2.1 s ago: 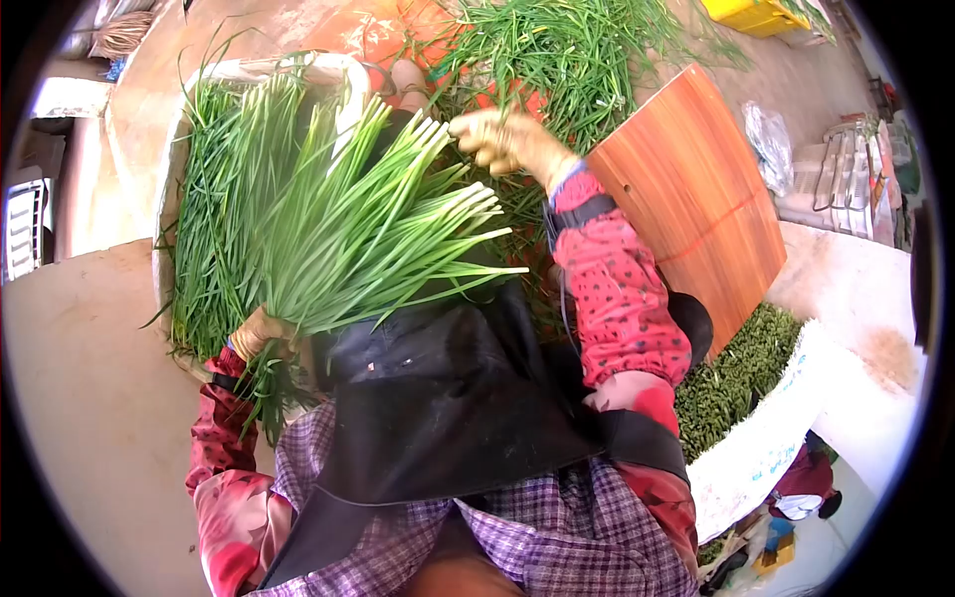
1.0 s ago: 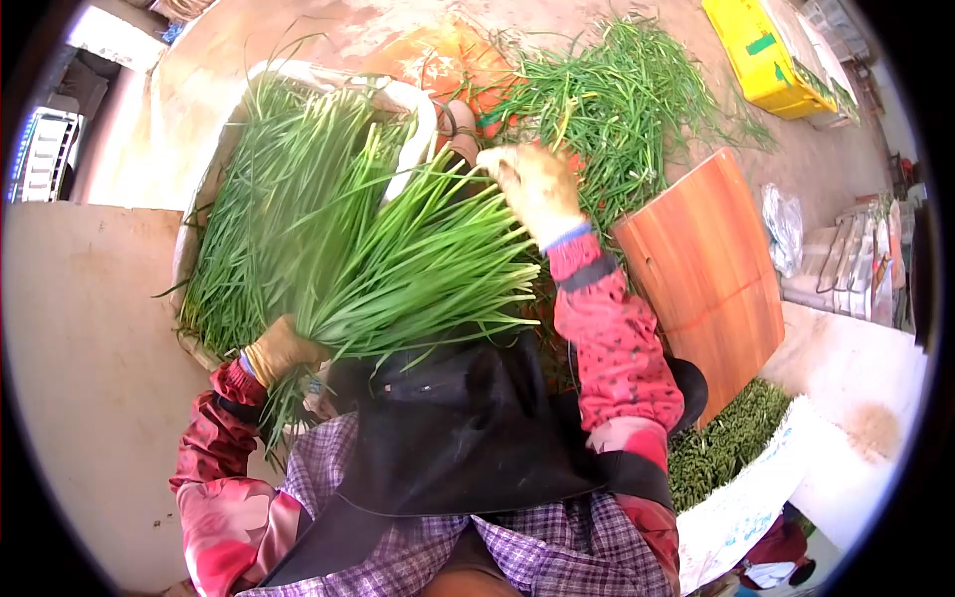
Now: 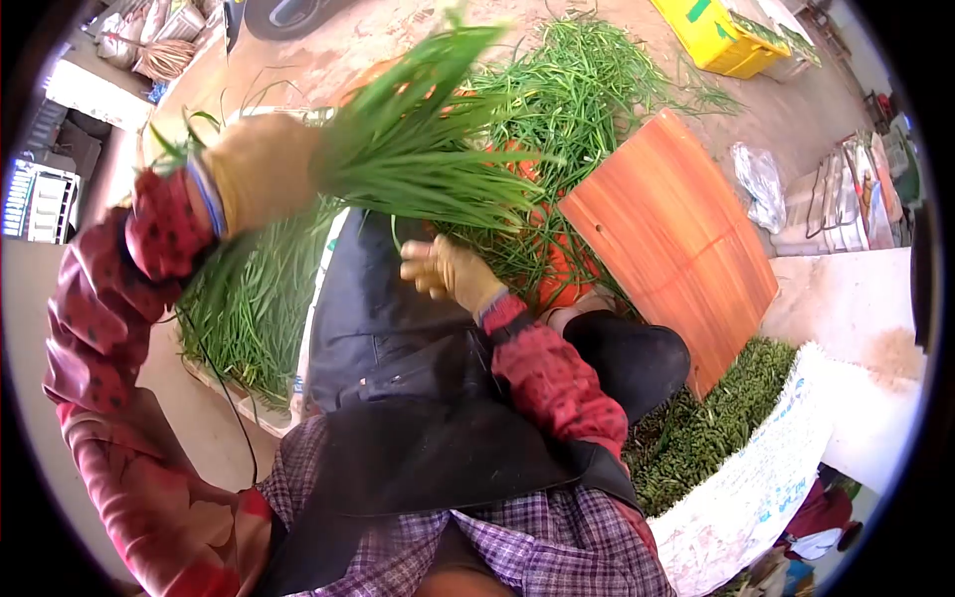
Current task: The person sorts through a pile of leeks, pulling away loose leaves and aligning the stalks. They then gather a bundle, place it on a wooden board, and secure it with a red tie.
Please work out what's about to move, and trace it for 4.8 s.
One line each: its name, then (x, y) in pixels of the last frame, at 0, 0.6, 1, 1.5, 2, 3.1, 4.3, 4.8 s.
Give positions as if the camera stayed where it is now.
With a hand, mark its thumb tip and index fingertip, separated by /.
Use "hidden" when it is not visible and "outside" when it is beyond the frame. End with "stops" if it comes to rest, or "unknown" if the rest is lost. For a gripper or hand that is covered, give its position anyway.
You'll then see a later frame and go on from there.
bunch of green leeks: (395, 149) (393, 277) (390, 286) (389, 280) (379, 278) (388, 277) (380, 282) (375, 278)
left hand: (314, 178)/(325, 153) (298, 337)/(311, 289) (302, 352)/(310, 304) (296, 351)/(309, 301) (291, 344)/(307, 301) (302, 336)/(316, 288) (310, 345)/(304, 299) (308, 346)/(307, 298)
right hand: (427, 237)/(407, 259) (543, 200)/(516, 196) (489, 307)/(482, 295) (532, 232)/(526, 239) (470, 174)/(475, 174) (450, 226)/(446, 231) (461, 275)/(454, 264) (467, 293)/(465, 287)

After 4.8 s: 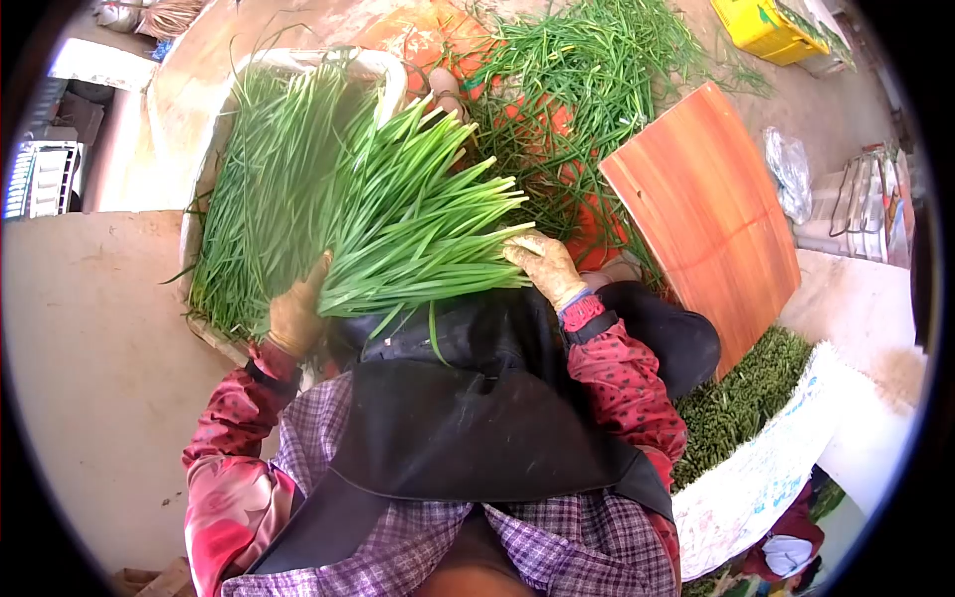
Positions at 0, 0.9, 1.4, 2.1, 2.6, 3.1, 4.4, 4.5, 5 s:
few loose leek stalks: hidden hidden hidden hidden hidden hidden (517, 155) (553, 168) (557, 84)
left hand: (326, 306)/(326, 253) (309, 300)/(326, 251) (313, 305)/(327, 251) (313, 299)/(328, 249) (313, 305)/(330, 247) (312, 294)/(331, 247) (299, 280)/(329, 240) (296, 273)/(328, 233) (302, 265)/(334, 224)
right hand: (506, 252)/(502, 246) (494, 172)/(497, 176) (475, 143)/(474, 152) (501, 168)/(504, 166) (485, 167)/(486, 151) (535, 210)/(539, 200) (568, 166)/(566, 166) (597, 199)/(593, 200) (625, 74)/(605, 71)

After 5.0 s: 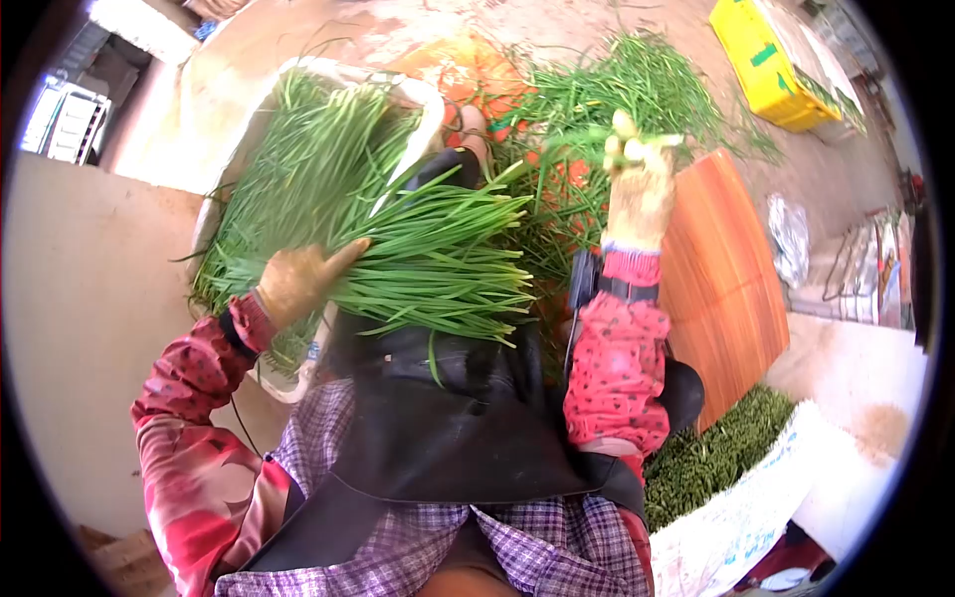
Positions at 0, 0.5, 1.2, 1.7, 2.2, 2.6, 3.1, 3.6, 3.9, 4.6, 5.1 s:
bunch of green leeks: (430, 261) (397, 271) (395, 269) (419, 269) (427, 266) (429, 269) (433, 265) (438, 263) (434, 271) (426, 275) (475, 215)
few loose leek stalks: (589, 145) (437, 250) (417, 258) (457, 246) hidden hidden hidden hidden hidden hidden hidden
left hand: (326, 273)/(365, 240) (320, 291)/(345, 244) (336, 295)/(394, 291) (339, 292)/(388, 282) (337, 288)/(369, 250) (336, 291)/(370, 257) (339, 294)/(372, 257) (339, 292)/(371, 258) (324, 304)/(355, 263) (315, 309)/(347, 268) (406, 170)/(419, 151)
right hand: (649, 143)/(633, 139) (494, 207)/(486, 223) (445, 223)/(441, 230) (499, 224)/(499, 234) (440, 24)/(426, 22) (504, 169)/(521, 187) (509, 186)/(511, 190) (514, 174)/(503, 160) (588, 185)/(593, 188) (541, 137)/(524, 138) (553, 296)/(537, 302)

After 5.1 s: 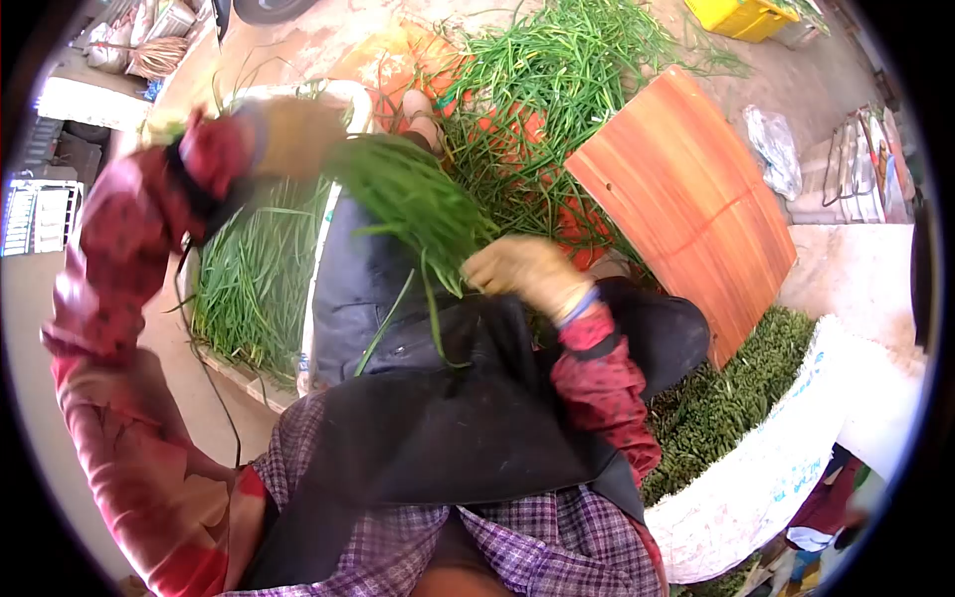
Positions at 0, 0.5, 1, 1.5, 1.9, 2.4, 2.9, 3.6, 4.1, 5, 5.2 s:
bunch of green leeks: (395, 191) (532, 136) (405, 295) (434, 299) (438, 296) (398, 285) (381, 271) (327, 200) (538, 306) (592, 278) (576, 281)
left hand: (316, 168)/(328, 147) (379, 211)/(389, 195) (323, 380)/(326, 365) (424, 291)/(468, 276) (414, 280)/(449, 273) (401, 272)/(421, 263) (384, 260)/(412, 233) (219, 183)/outside (476, 207)/(544, 176) (541, 211)/(563, 185) (559, 213)/(569, 168)
right hand: (495, 253)/(483, 262) (468, 233)/(456, 238) (474, 187)/(427, 178) (485, 173)/(433, 181) (592, 292)/(551, 261) (419, 195)/(427, 164) (410, 112)/(413, 117) outside (395, 119)/(426, 56) (582, 331)/(555, 276) (571, 344)/(543, 282)

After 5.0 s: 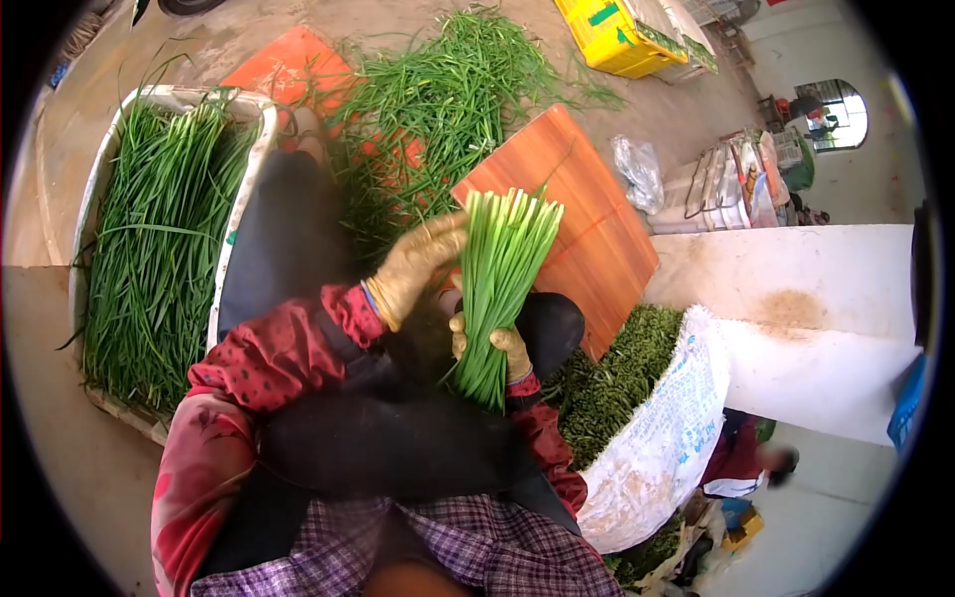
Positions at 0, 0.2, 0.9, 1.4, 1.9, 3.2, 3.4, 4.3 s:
bunch of green leeks: (495, 291) (483, 294) (465, 291) (490, 296) (487, 297) (479, 297) stops
left hand: (461, 237)/(472, 214) (477, 239)/(487, 202) (478, 168)/(480, 165) (414, 125)/(413, 130) (458, 238)/(462, 229) (487, 178)/(488, 159) (501, 218)/(493, 212) (483, 245)/(499, 225)
right hand: (495, 335)/(459, 292) (489, 346)/(449, 297) (471, 353)/(442, 337) (498, 354)/(456, 300) (496, 356)/(461, 335) (491, 353)/(455, 330) (494, 356)/(458, 328) (490, 355)/(458, 320)

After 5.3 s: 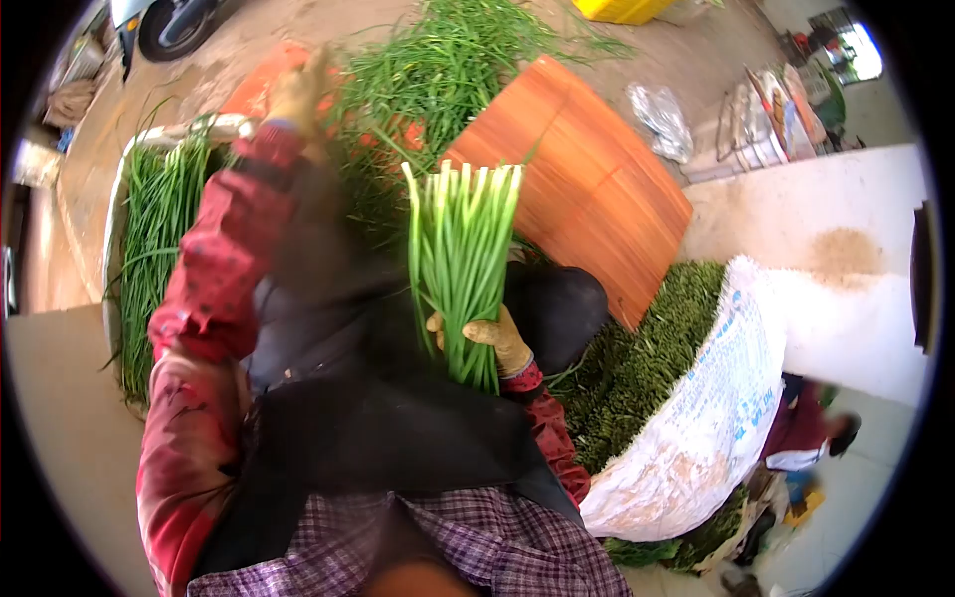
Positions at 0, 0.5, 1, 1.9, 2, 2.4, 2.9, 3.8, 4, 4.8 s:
bunch of green leeks: (463, 272) (634, 237) (597, 180) (612, 223) stops
single leek stalk: hidden hidden hidden hidden hidden hidden (253, 224) (336, 203) (283, 188) hidden
left hand: (323, 81)/(319, 63) (607, 285)/(605, 271) (494, 207)/(510, 175) (118, 256)/(116, 258) (117, 259)/(114, 257) (120, 266)/(123, 262) (152, 240)/(154, 234) (340, 288)/(345, 276) (248, 165)/(247, 147) (104, 176)/(100, 169)
right hand: (469, 330)/(443, 303) (626, 253)/(616, 227) (596, 203)/(619, 164) (361, 208)/(367, 187) (364, 225)/(368, 206) (351, 235)/(360, 216) (235, 197)/(239, 202) (331, 215)/(329, 225) (368, 135)/(391, 119) (284, 175)/(296, 139)

